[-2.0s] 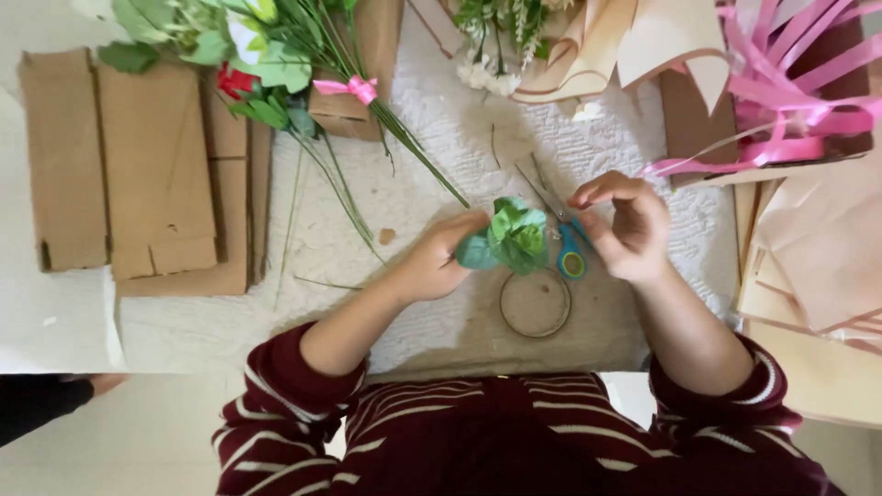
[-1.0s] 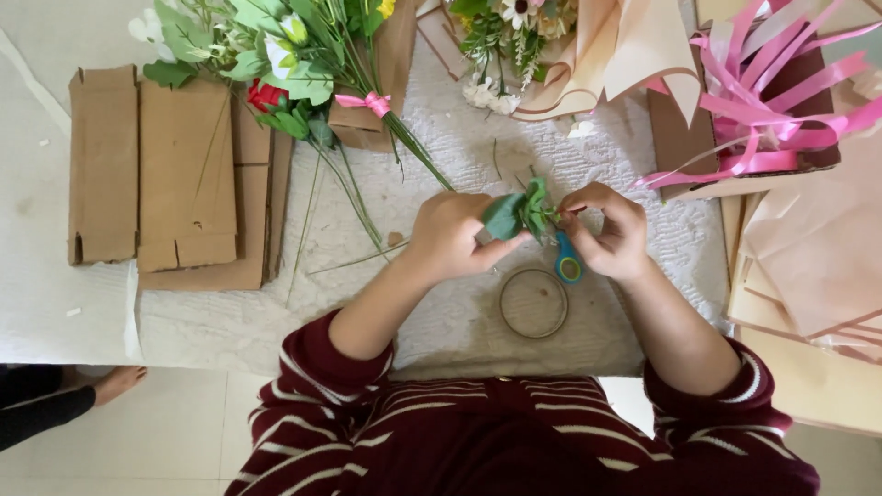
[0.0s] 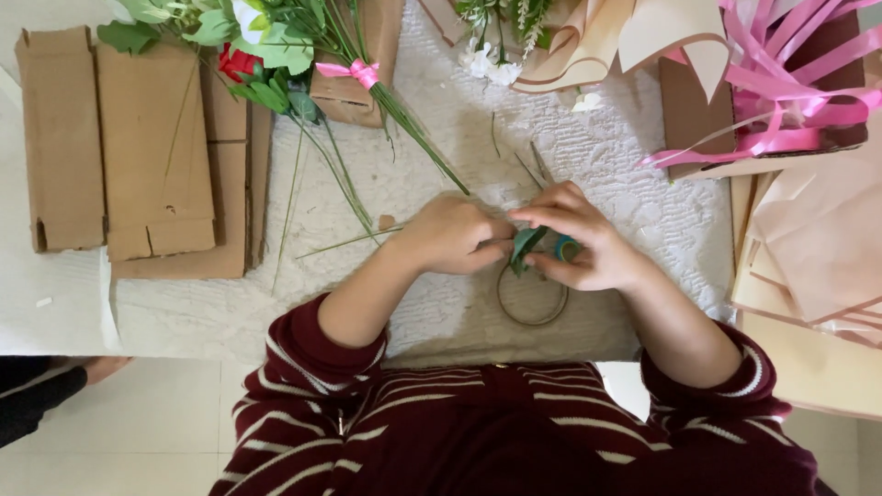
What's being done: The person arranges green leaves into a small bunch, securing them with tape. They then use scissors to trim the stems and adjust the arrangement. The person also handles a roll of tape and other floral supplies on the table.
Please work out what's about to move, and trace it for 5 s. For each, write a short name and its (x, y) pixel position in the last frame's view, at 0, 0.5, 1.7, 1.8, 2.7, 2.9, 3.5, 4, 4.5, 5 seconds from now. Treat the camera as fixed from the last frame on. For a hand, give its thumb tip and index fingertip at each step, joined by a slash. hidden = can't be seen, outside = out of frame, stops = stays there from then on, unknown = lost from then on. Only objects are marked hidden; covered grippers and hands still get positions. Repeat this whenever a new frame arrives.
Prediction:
green leaf sprig with long stem: (526, 244) (527, 251) (528, 230) (528, 230) (534, 237) (534, 234) (535, 239) (533, 235) (546, 243) (517, 206)
left hand: (510, 250)/(502, 244) (521, 250)/(508, 248) (514, 222)/(517, 209) (515, 217)/(522, 206) (521, 211)/(527, 205) (520, 209)/(525, 203) (527, 215)/(525, 211) (523, 217)/(527, 198) (528, 240)/(523, 226) (506, 213)/(514, 189)
right hand: (525, 256)/(517, 218) (532, 235)/(530, 242) (536, 216)/(529, 204) (536, 216)/(529, 203) (533, 207)/(536, 204) (540, 206)/(536, 199) (533, 207)/(532, 209) (531, 217)/(532, 208) (553, 218)/(556, 229) (576, 171)/(572, 165)

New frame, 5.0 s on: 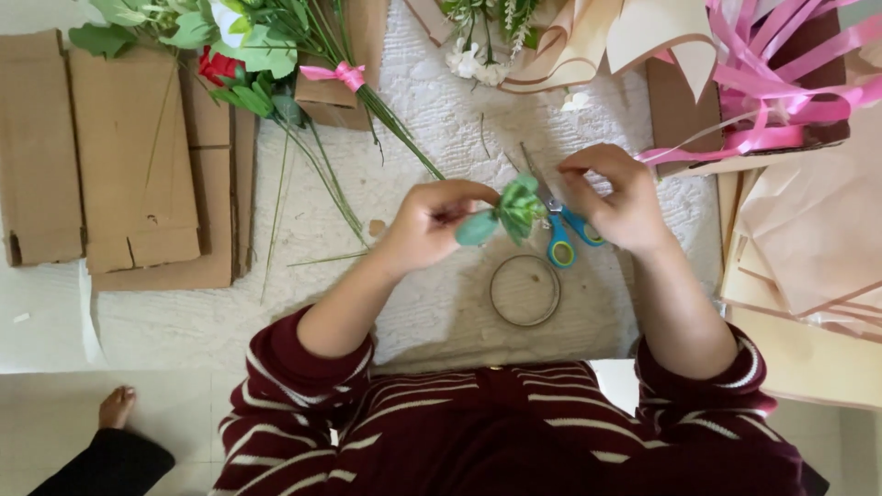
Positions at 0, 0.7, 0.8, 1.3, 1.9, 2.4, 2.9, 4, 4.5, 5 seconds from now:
green leaf sprig with long stem: (509, 211) (498, 201) (497, 204) (502, 204) (498, 198) (499, 193) (494, 188) (511, 223) (534, 213) (540, 207)
left hand: (498, 218)/(505, 193) (490, 208)/(495, 201) (491, 209)/(495, 202) (496, 216)/(497, 207) (491, 211)/(497, 200) (492, 207)/(499, 191) (488, 204)/(492, 191) (506, 232)/(508, 218) (486, 225)/(499, 206) (512, 234)/(496, 245)
right hand: (566, 174)/(562, 167) (536, 207)/(535, 198) (545, 193)/(548, 184) (571, 173)/(572, 157) (559, 167)/(558, 158) (539, 199)/(541, 191) (560, 172)/(554, 160) (577, 216)/(549, 181) (546, 219)/(554, 202) (551, 208)/(560, 197)

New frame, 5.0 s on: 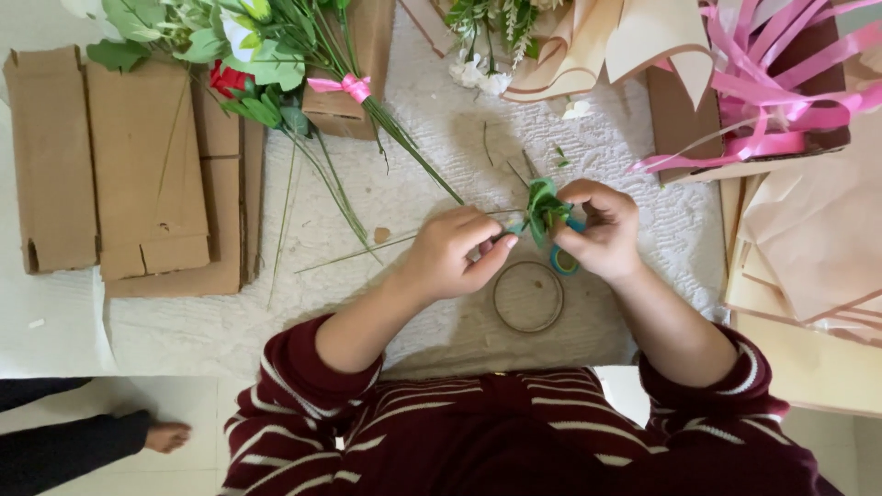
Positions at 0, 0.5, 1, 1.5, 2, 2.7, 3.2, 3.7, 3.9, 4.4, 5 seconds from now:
green leaf sprig with long stem: (540, 212) (519, 219) (524, 206) (526, 207) (519, 208) (519, 211) (515, 215) (513, 224) stops
left hand: (512, 239)/(496, 250) (505, 223)/(495, 252) (506, 228)/(515, 224) (510, 232)/(512, 206) (505, 228)/(501, 188) (490, 214)/(503, 204) (502, 223)/(489, 194) (485, 210)/(486, 201) (512, 237)/(490, 197) (492, 224)/(482, 201) (489, 224)/(480, 204)
right hand: (551, 214)/(560, 203) (541, 225)/(522, 223) (544, 217)/(519, 210) (543, 217)/(519, 210) (538, 221)/(514, 214) (538, 220)/(514, 214) (526, 229)/(519, 209) (521, 242)/(525, 218) (519, 243)/(524, 217) (525, 232)/(541, 184) (514, 248)/(528, 195)

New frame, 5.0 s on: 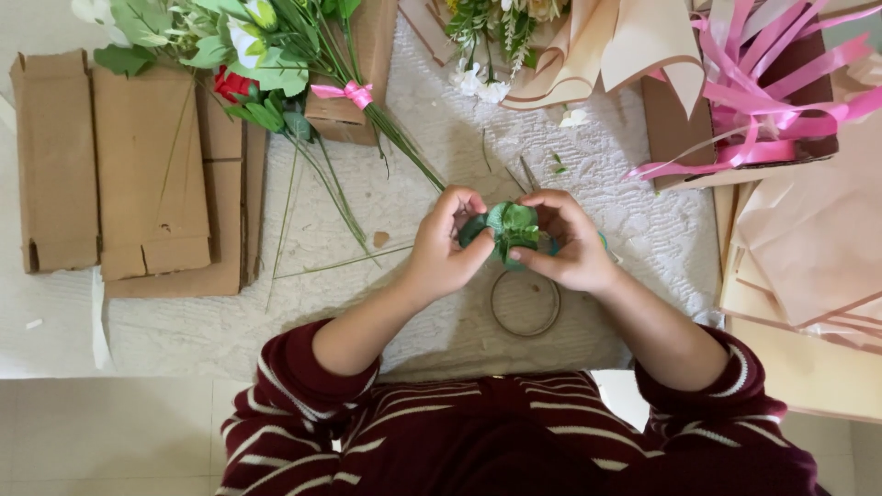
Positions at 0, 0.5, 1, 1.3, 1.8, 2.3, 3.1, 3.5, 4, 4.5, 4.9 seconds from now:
green leaf sprig with long stem: (507, 229) (514, 233) (526, 249) (532, 261) (529, 241) (493, 241) (486, 230) (485, 233) (506, 235) stops
left hand: (488, 229)/(479, 209) (493, 228)/(483, 210) (508, 251)/(512, 239) (519, 259)/(523, 251) (510, 247)/(511, 242) (480, 245)/(489, 255) (472, 229)/(485, 237) (478, 240)/(498, 243) (500, 243)/(511, 236) (495, 241)/(503, 239) (492, 246)/(500, 244)
right hand: (512, 253)/(526, 201) (534, 233)/(528, 213) (542, 235)/(535, 197) (555, 225)/(536, 203) (581, 217)/(569, 188) (576, 220)/(562, 192) (636, 174)/(628, 145) (671, 146)/(667, 131) (640, 157)/(635, 142) (634, 163)/(627, 150) (633, 162)/(626, 149)

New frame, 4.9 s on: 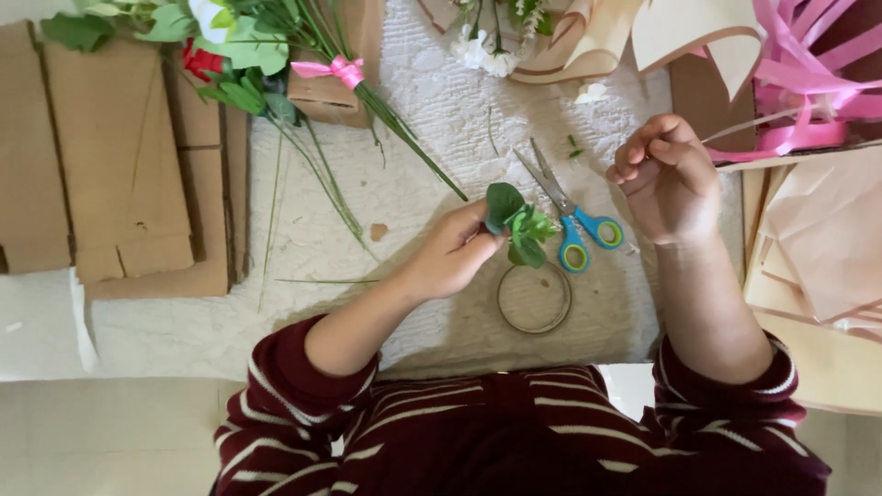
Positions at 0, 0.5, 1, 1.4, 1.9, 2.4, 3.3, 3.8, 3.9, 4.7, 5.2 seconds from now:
green leaf sprig with long stem: (517, 225) (524, 223) (514, 226) (513, 230) (513, 231) (515, 245) (523, 248) (540, 239) (542, 239) (542, 244) (537, 251)
left hand: (498, 240)/(507, 239) (523, 242)/(522, 240) (513, 233)/(504, 247) (506, 240)/(515, 243) (519, 250)/(520, 245) (513, 265)/(511, 254) (516, 278)/(515, 259) (508, 242)/(519, 234) (513, 240)/(521, 235) (518, 250)/(519, 248) (521, 253)/(517, 250)
right hand: (656, 145)/(649, 130) (643, 153)/(639, 142) (637, 155)/(635, 141) (633, 154)/(626, 139) (628, 153)/(621, 139) (577, 269)/(581, 234) (538, 254)/(548, 248) (548, 242)/(558, 234) (548, 240)/(558, 232) (534, 259)/(560, 241) (551, 268)/(583, 250)

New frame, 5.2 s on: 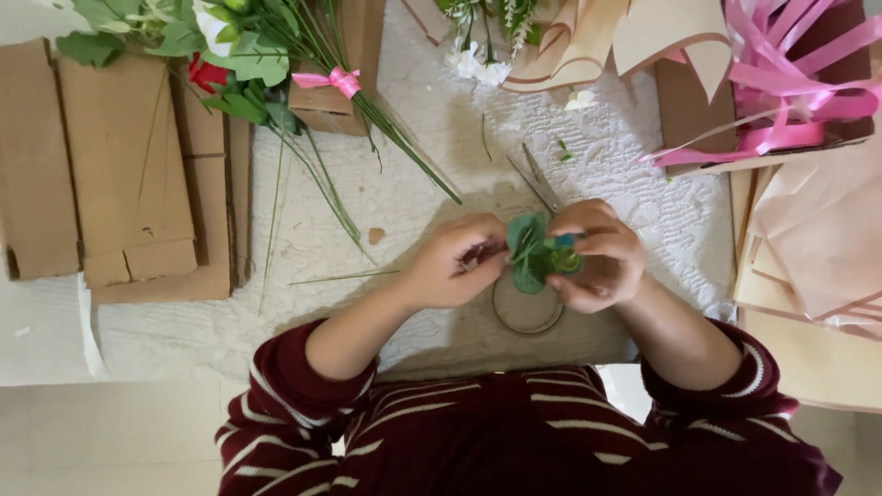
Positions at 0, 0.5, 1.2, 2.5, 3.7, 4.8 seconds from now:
green leaf sprig with long stem: (532, 252) (511, 280) (515, 260) (520, 253) (515, 248) (519, 246)
left hand: (516, 254)/(513, 252) (499, 292)/(503, 269) (510, 273)/(507, 252) (505, 266)/(499, 247) (502, 257)/(498, 241) (505, 253)/(498, 243)
right hand: (547, 269)/(576, 249) (564, 279)/(579, 241) (556, 282)/(562, 250) (550, 249)/(559, 240) (583, 256)/(589, 227) (553, 259)/(559, 253)

